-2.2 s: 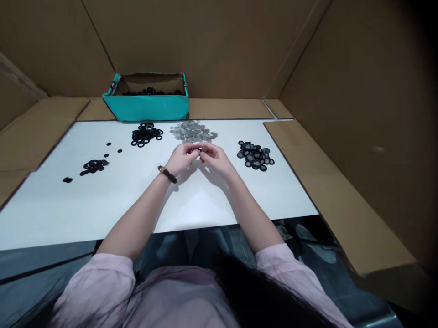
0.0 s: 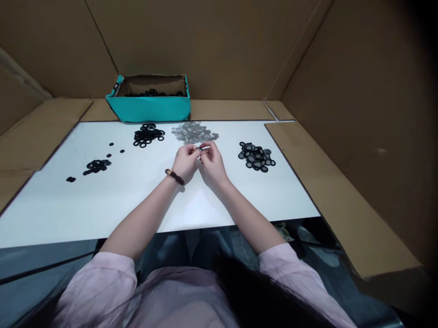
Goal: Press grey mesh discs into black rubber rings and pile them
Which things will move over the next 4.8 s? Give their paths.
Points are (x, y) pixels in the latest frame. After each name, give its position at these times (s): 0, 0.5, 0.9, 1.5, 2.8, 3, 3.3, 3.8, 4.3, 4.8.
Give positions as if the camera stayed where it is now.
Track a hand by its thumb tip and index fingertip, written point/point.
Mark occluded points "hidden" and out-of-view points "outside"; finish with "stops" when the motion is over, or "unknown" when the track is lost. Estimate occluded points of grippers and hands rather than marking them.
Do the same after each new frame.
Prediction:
black rubber ring with mesh disc: (201, 149) (201, 153) (237, 148) hidden hidden hidden hidden hidden hidden hidden
black rubber ring: hidden hidden hidden (174, 134) (203, 147) (202, 146) (199, 151) (195, 152) (197, 157) (199, 163)
grey mesh disc: hidden hidden hidden hidden hidden (181, 136) (191, 153) (192, 152) (197, 159) (198, 165)
left hand: (200, 152)/(198, 156) (199, 156)/(199, 159) (170, 138)/(171, 136) (175, 135)/(173, 136) (184, 134)/(188, 131) (183, 136)/(187, 136) (190, 152)/(194, 151) (192, 154)/(194, 150) (195, 157)/(195, 159) (195, 161)/(196, 165)
right hand: (203, 153)/(202, 147) (204, 156)/(196, 153) (240, 148)/(238, 143) (237, 147)/(236, 147) (204, 146)/(204, 149) (202, 145)/(203, 149) (196, 148)/(199, 153) (194, 151)/(196, 157) (199, 160)/(199, 163) (199, 161)/(199, 165)

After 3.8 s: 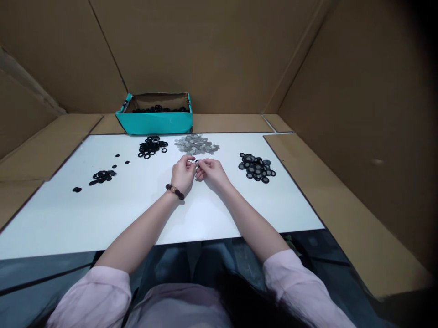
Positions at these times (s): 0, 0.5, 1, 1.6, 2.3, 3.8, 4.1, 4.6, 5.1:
black rubber ring: (197, 163) (199, 168) (200, 174) (198, 169) (198, 167) (197, 171) (198, 168) (197, 165) (199, 164)
grey mesh disc: (194, 163) (198, 170) (200, 175) (197, 171) (197, 168) (197, 172) (198, 169) (197, 166) (199, 165)
left hand: (194, 165)/(196, 161) (197, 168)/(197, 170) (197, 172)/(198, 176) (195, 167)/(196, 171) (197, 168)/(195, 171) (195, 173)/(193, 175) (195, 170)/(195, 173) (197, 167)/(194, 169) (198, 166)/(197, 168)
right hand: (195, 162)/(198, 167) (200, 170)/(200, 173) (200, 172)/(200, 176) (198, 167)/(201, 174) (196, 164)/(203, 172) (197, 168)/(204, 176) (196, 166)/(201, 171) (199, 166)/(198, 163) (199, 166)/(194, 163)

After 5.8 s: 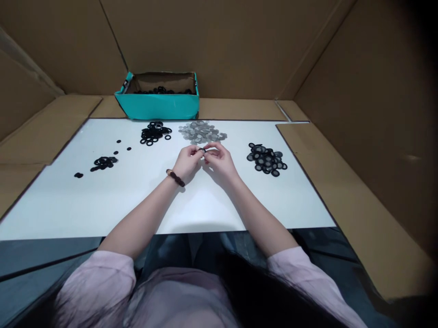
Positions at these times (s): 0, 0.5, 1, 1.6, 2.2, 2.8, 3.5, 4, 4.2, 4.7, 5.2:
black rubber ring: (203, 150) (203, 156) (203, 156) (204, 161) (273, 161) hidden hidden hidden hidden hidden hidden
grey mesh disc: (203, 152) (203, 157) (203, 157) (239, 159) (273, 161) hidden hidden hidden hidden hidden hidden
black rubber ring: hidden hidden hidden hidden hidden (198, 147) (209, 150) (210, 150) (209, 150) (209, 150) (205, 153)
grey mesh disc: hidden hidden hidden hidden hidden hidden hidden hidden hidden (197, 139) (201, 154)
left hand: (203, 154)/(202, 157) (203, 159)/(200, 161) (202, 159)/(202, 162) (205, 165)/(204, 168) (149, 140)/(141, 142) (194, 148)/(195, 148) (194, 135)/(194, 136) (193, 135)/(195, 136) (192, 137)/(194, 134) (197, 143)/(200, 137) (201, 156)/(202, 148)
right hand: (205, 155)/(206, 149) (203, 156)/(206, 152) (204, 159)/(199, 156) (205, 161)/(201, 162) (273, 162)/(273, 161) (202, 141)/(203, 151) (207, 143)/(210, 152) (207, 142)/(210, 152) (207, 142)/(210, 152) (205, 147)/(209, 152) (201, 153)/(206, 156)

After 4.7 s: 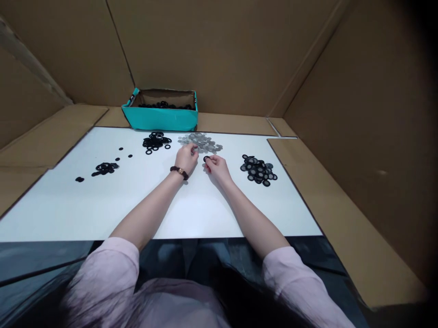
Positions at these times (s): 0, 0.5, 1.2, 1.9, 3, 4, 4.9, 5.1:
black rubber ring: (206, 159) (202, 162) (201, 165) (202, 165) (202, 170) (201, 174) stops
grey mesh disc: (195, 149) (198, 163) (200, 166) (201, 167) (201, 171) (201, 175) stops
left hand: (195, 152)/(198, 148) (199, 164)/(200, 158) (200, 166)/(198, 168) (201, 165)/(199, 167) (198, 166)/(200, 170) (201, 175)/(197, 179) stops
right hand: (202, 157)/(206, 161) (199, 162)/(203, 165) (202, 167)/(203, 170) unknown

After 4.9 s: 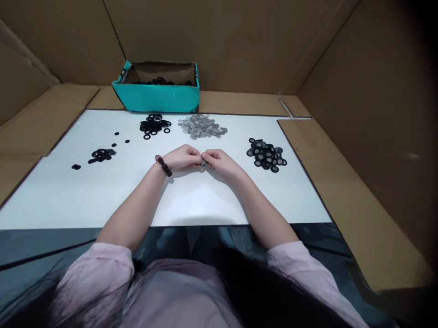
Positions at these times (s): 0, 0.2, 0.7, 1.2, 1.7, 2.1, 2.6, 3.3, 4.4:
black rubber ring: (203, 161) (204, 161) (204, 155) (201, 150) (203, 150) (203, 150) (204, 152) (205, 152) (238, 145)
grey mesh disc: (203, 162) (204, 162) (204, 155) (201, 150) (203, 151) (203, 151) (204, 152) (205, 153) (238, 145)
left hand: (202, 163)/(197, 167) (202, 160)/(198, 164) (202, 157)/(200, 160) (201, 152)/(198, 155) (202, 155)/(198, 157) (203, 153)/(200, 156) (204, 156)/(200, 159) (203, 155)/(200, 159) (163, 131)/(161, 133)
right hand: (200, 154)/(209, 163) (201, 153)/(209, 161) (204, 150)/(210, 159) (203, 150)/(207, 151) (205, 151)/(201, 150) (206, 153)/(204, 147) (204, 151)/(205, 151) (206, 156)/(205, 151) (241, 146)/(235, 143)

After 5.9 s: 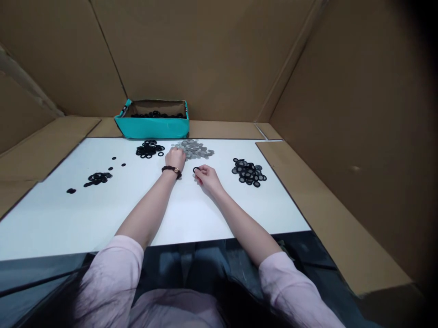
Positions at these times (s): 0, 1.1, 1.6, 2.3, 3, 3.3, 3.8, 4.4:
black rubber ring: (196, 169) (197, 170) (198, 168) (198, 171) (196, 175) (195, 179) (196, 178) (196, 172)
grey mesh disc: hidden (193, 169) (194, 170) (197, 173) (196, 176) (195, 181) (195, 179) (196, 173)
left hand: (184, 153)/(183, 153) (192, 170)/(194, 168) (196, 174)/(197, 169) (196, 172)/(195, 177) (193, 175)/(195, 179) (193, 174)/(194, 179) (194, 177)/(194, 180) (194, 169)/(192, 173)
right hand: (192, 169)/(197, 173) (194, 171)/(196, 175) (195, 171)/(198, 174) (199, 172)/(200, 175) (198, 175)/(198, 179) (195, 178)/(197, 182) (194, 175)/(198, 182) (197, 170)/(200, 176)

